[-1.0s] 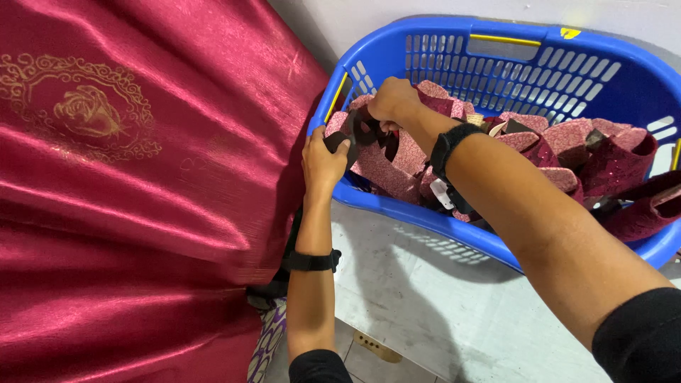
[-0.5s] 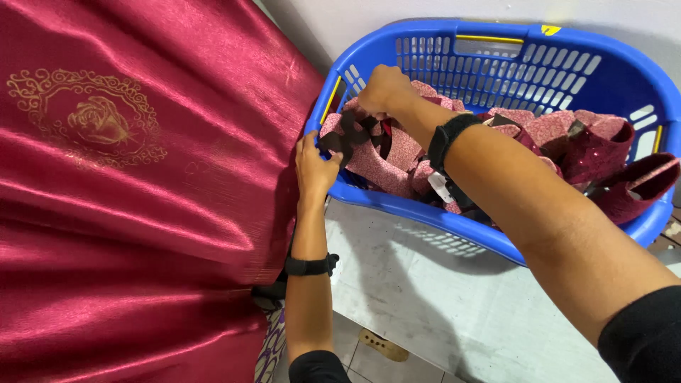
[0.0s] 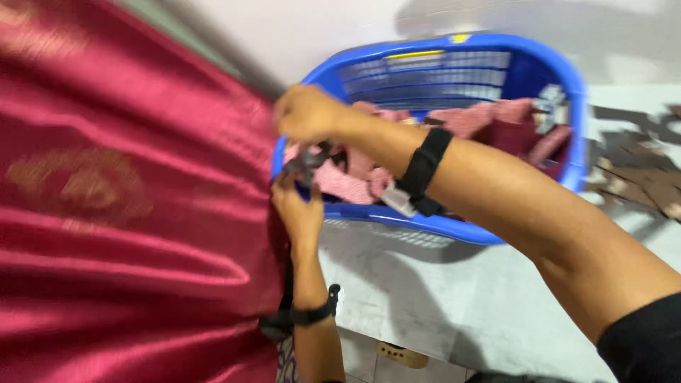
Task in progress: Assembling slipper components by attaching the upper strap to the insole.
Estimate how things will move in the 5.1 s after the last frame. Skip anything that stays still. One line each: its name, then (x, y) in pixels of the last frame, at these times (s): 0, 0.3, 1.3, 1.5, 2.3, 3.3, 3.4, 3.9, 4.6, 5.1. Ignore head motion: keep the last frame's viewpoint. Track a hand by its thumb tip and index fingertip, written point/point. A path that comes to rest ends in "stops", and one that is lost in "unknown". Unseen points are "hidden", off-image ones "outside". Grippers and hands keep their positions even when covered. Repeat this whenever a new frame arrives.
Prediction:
pink patterned insole: hidden hidden outside outside outside (608, 285) (590, 276) (552, 256) (550, 253) (577, 255)
dark H-shaped strap: hidden hidden hidden hidden hidden hidden hidden (570, 153) (564, 148) (624, 136)
left hand: (317, 184)/(297, 169) (377, 225)/(366, 206) outside outside outside (618, 274)/(634, 285) (596, 264)/(613, 276) (561, 252)/(573, 258) (564, 250)/(572, 255) (592, 251)/(600, 257)
right hand: (286, 124)/(286, 134) (450, 257)/(453, 251) outside outside outside (680, 332)/(680, 318) (668, 292)/(666, 287) (583, 156)/(583, 149) (573, 165)/(574, 134) (631, 154)/(642, 139)

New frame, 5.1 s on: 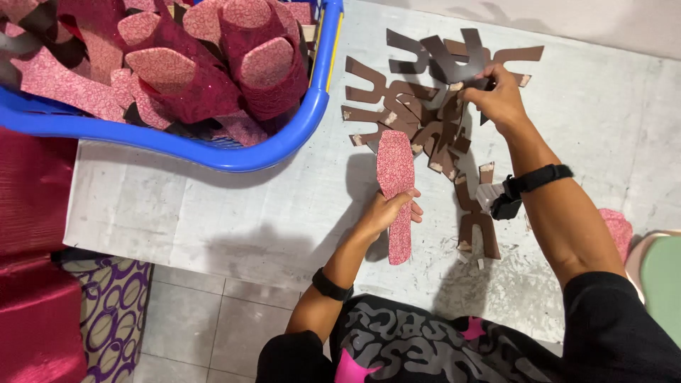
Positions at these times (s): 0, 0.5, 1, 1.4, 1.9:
pink patterned insole: (397, 194) (416, 142) (392, 155) (382, 188) (373, 192)
dark H-shaped strap: (464, 71) (498, 108) (502, 124) stops
brown H-shaped strap: hidden (455, 118) (455, 118) (461, 128) (454, 133)
left hand: (410, 191)/(418, 195) (428, 150)/(432, 140) (407, 156)/(412, 150) (392, 183)/(396, 180) (383, 186)/(387, 185)
right hand: (465, 93)/(478, 78) (492, 102)/(497, 101) (516, 117)/(525, 117) (460, 128)/(452, 109) (457, 137)/(448, 115)

